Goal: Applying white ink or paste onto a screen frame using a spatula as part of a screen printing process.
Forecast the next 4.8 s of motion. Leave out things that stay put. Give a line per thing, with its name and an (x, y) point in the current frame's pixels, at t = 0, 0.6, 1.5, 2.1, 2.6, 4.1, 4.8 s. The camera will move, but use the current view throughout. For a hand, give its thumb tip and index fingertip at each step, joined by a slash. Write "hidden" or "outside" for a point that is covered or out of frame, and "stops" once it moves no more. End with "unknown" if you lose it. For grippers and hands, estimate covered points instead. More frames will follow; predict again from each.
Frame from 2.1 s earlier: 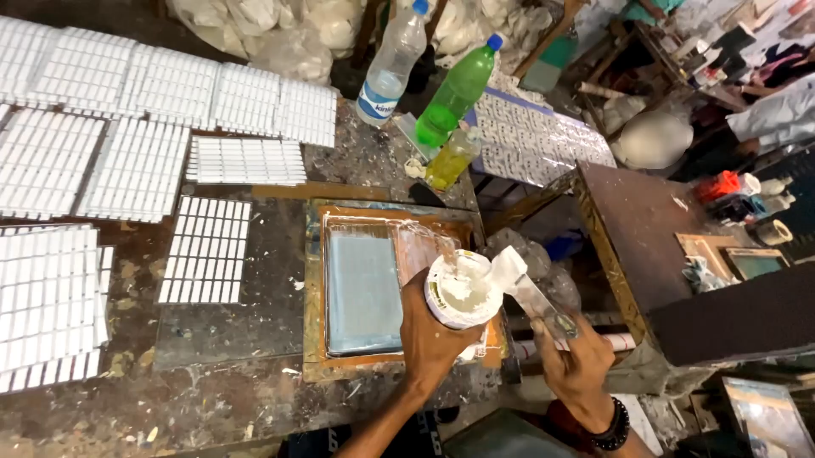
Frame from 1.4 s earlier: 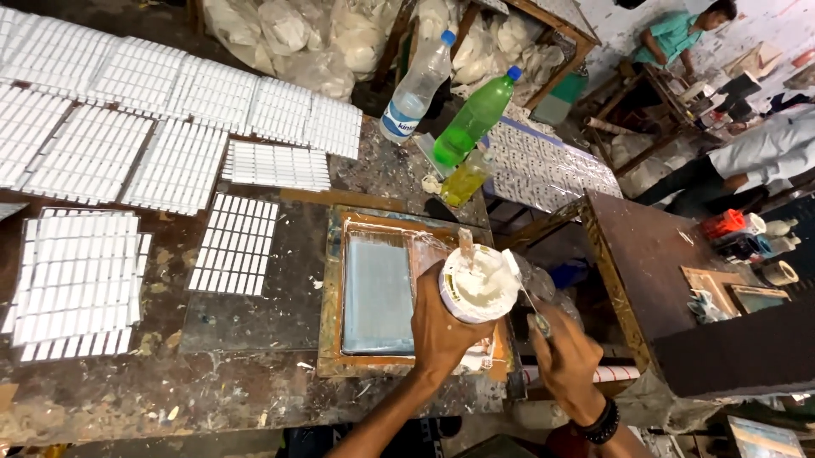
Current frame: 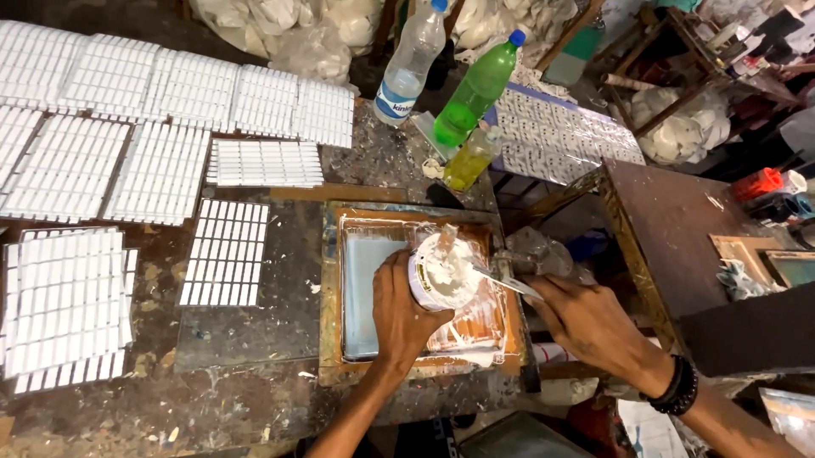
white ink tub with stirring stick: (444, 272) (421, 251) (410, 282) (412, 288) (441, 293) (454, 277) (428, 273)
flat metal ink scraper: (504, 281) (508, 300) (480, 328) (475, 317) (543, 280) (536, 273) (492, 268)
left hand: (450, 308)/(410, 251) (442, 293)/(387, 245) (438, 308)/(384, 270) (435, 318)/(383, 269) (462, 325)/(406, 277) (479, 320)/(406, 249) (437, 314)/(392, 254)
right hand: (539, 304)/(529, 277) (544, 332)/(530, 302) (511, 337)/(480, 306) (473, 309)/(473, 312) (562, 312)/(565, 309) (567, 292)/(558, 280) (534, 285)/(520, 264)

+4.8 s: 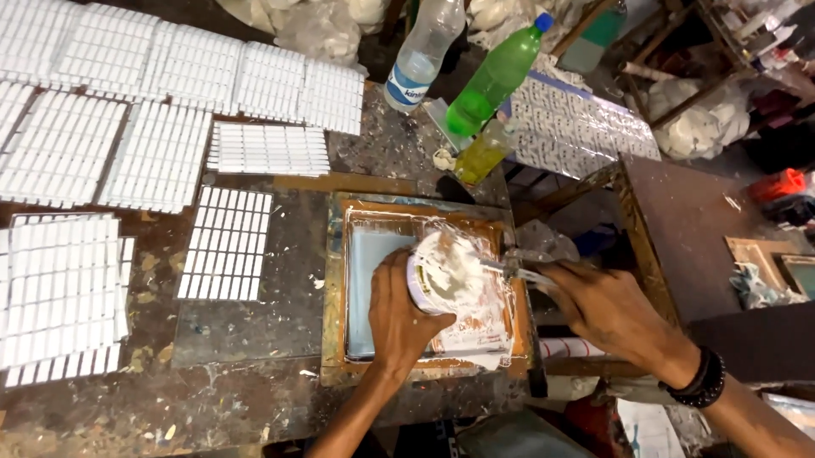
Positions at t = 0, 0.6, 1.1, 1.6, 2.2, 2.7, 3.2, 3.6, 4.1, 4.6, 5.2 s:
white ink tub with stirring stick: (444, 274) (440, 259) (396, 262) (317, 299) (312, 319) (303, 324) (305, 323) (303, 326) (286, 331) (283, 334) (307, 336)
flat metal ink scraper: (512, 271) (505, 284) (537, 295) (528, 300) (485, 304) (474, 310) (530, 321) (525, 326) (515, 325) (487, 296) (475, 327)
left hand: (451, 316)/(408, 252) (458, 292)/(408, 242) (426, 292)/(365, 252) (354, 326)/(285, 289) (339, 350)/(284, 307) (330, 359)/(271, 314) (335, 355)/(280, 307) (333, 363)/(278, 310) (325, 362)/(257, 313) (321, 364)/(250, 316) (344, 372)/(277, 322)
right hand: (556, 291)/(542, 269) (523, 344)/(513, 284) (543, 306)/(543, 295) (534, 314)/(536, 302) (492, 318)/(495, 306) (476, 321)/(481, 317) (536, 318)/(543, 321) (528, 322)/(537, 327) (517, 317)/(525, 317) (484, 322)/(483, 303) (477, 355)/(478, 331)

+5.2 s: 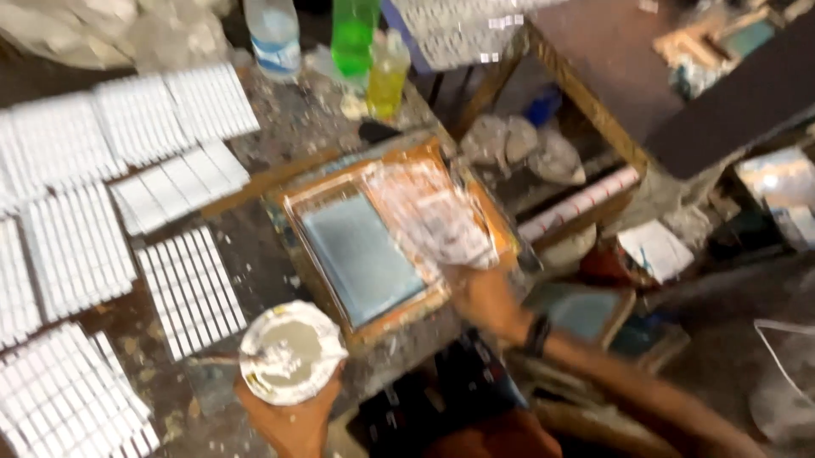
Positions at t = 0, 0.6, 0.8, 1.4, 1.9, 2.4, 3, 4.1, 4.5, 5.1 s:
flat metal ink scraper: (438, 263) (476, 213) (477, 213) (473, 213) (467, 214) (456, 208) (425, 278) (507, 211) (484, 214) (476, 212)
right hand: (451, 285)/(443, 265) (481, 224)/(487, 216) (480, 228)/(485, 221) (476, 223)/(486, 226) (466, 227)/(476, 227) (455, 211)/(465, 216) (446, 294)/(439, 266) (517, 216)/(522, 212) (490, 226)/(498, 225) (481, 225)/(489, 222)

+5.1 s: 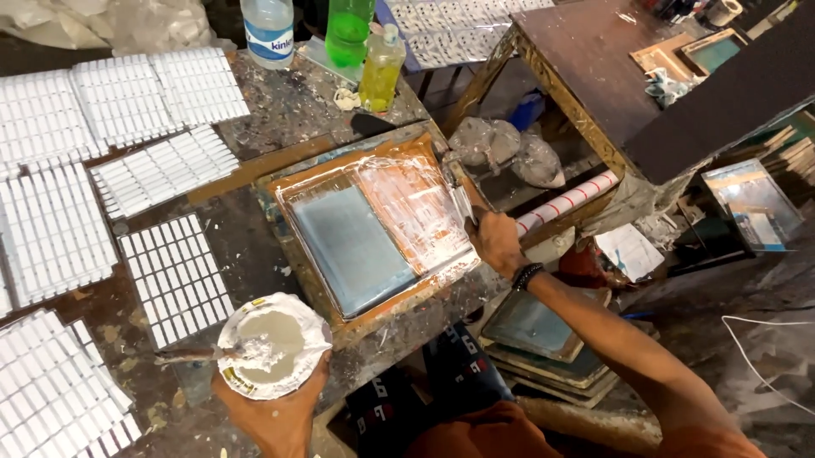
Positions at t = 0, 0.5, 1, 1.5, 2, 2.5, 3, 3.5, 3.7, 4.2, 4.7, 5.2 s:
white ink tub with stirring stick: (273, 346) (272, 345) (265, 352) (270, 347) (286, 335) (301, 318) (322, 305) (335, 306) (342, 303) (366, 266) (444, 248) (467, 256)
flat metal ink scraper: (463, 209) (449, 210) (446, 247) (443, 196) (433, 210) (426, 180) (440, 260) (432, 253) (431, 261) (420, 188) (563, 189) (585, 218)
left hand: (324, 356)/(232, 350) (325, 357)/(233, 349) (320, 359)/(226, 355) (325, 358)/(233, 349) (338, 347)/(250, 339) (348, 330)/(262, 323) (368, 320)/(283, 307) (384, 320)/(301, 305) (388, 321)/(309, 304) (405, 284)/(337, 259) (481, 277)/(397, 234) (502, 287)/(405, 237)
right hand: (468, 222)/(476, 219) (447, 228)/(445, 217) (459, 270)/(444, 254) (456, 213)/(457, 207) (434, 235)/(439, 228) (436, 199)/(448, 194) (469, 252)/(446, 248) (424, 248)/(418, 245) (425, 253)/(421, 253) (444, 182)/(443, 179) (581, 211)/(577, 201) (592, 239)/(599, 222)

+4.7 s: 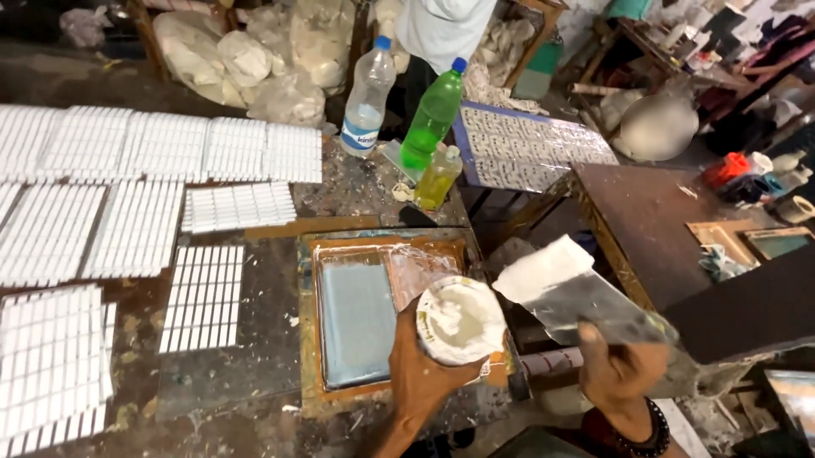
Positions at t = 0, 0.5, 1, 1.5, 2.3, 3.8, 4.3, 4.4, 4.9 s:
white ink tub with stirring stick: (460, 321) (475, 327) (473, 330) (469, 327) (454, 300) (434, 320) (429, 321) (422, 318) (407, 302)
flat metal ink scraper: (576, 299) (591, 330) (578, 347) (555, 334) (530, 328) (529, 303) (483, 285) (475, 282) (458, 274)
left hand: (486, 357)/(424, 296) (501, 366)/(428, 295) (497, 369)/(427, 297) (495, 367)/(423, 294) (485, 347)/(415, 277) (460, 355)/(398, 296) (449, 355)/(389, 298) (445, 351)/(384, 297) (423, 337)/(365, 284)
right hand: (588, 322)/(588, 314) (594, 351)/(605, 338) (582, 363)/(593, 350) (555, 354)/(565, 341) (534, 341)/(540, 329) (556, 325)/(555, 313) (533, 297)/(513, 268) (528, 294)/(499, 262) (503, 288)/(473, 264)

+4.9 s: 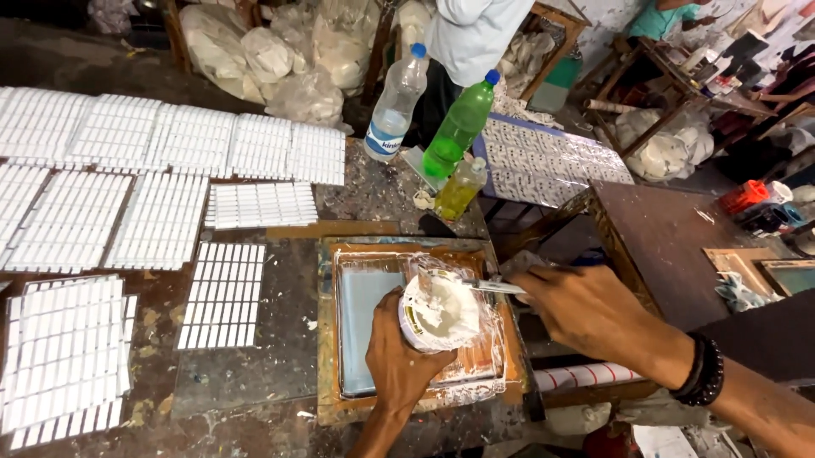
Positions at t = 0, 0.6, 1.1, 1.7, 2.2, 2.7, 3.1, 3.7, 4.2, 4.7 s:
white ink tub with stirring stick: (439, 312) (424, 296) (421, 294) (350, 311) (311, 337) (295, 356) (293, 352) (298, 351) (289, 344) (289, 344)
flat metal ink scraper: (497, 288) (486, 299) (490, 325) (505, 326) (506, 321) (503, 347) (499, 364) (508, 350) (505, 308) (448, 266)
left hand: (453, 347)/(399, 290) (450, 319)/(388, 281) (438, 325)/(384, 282) (386, 337)/(325, 313) (349, 358)/(282, 341) (336, 375)/(261, 353) (332, 370)/(258, 352) (330, 373)/(261, 348) (342, 415)/(315, 410) (322, 394)/(322, 388)
right hand: (544, 306)/(513, 279) (537, 319)/(503, 283) (511, 387)/(482, 330) (523, 341)/(514, 320) (526, 347)/(509, 325) (525, 369)/(511, 348) (521, 390)/(501, 364) (527, 371)/(522, 350) (514, 317)/(512, 305) (459, 284)/(452, 270)

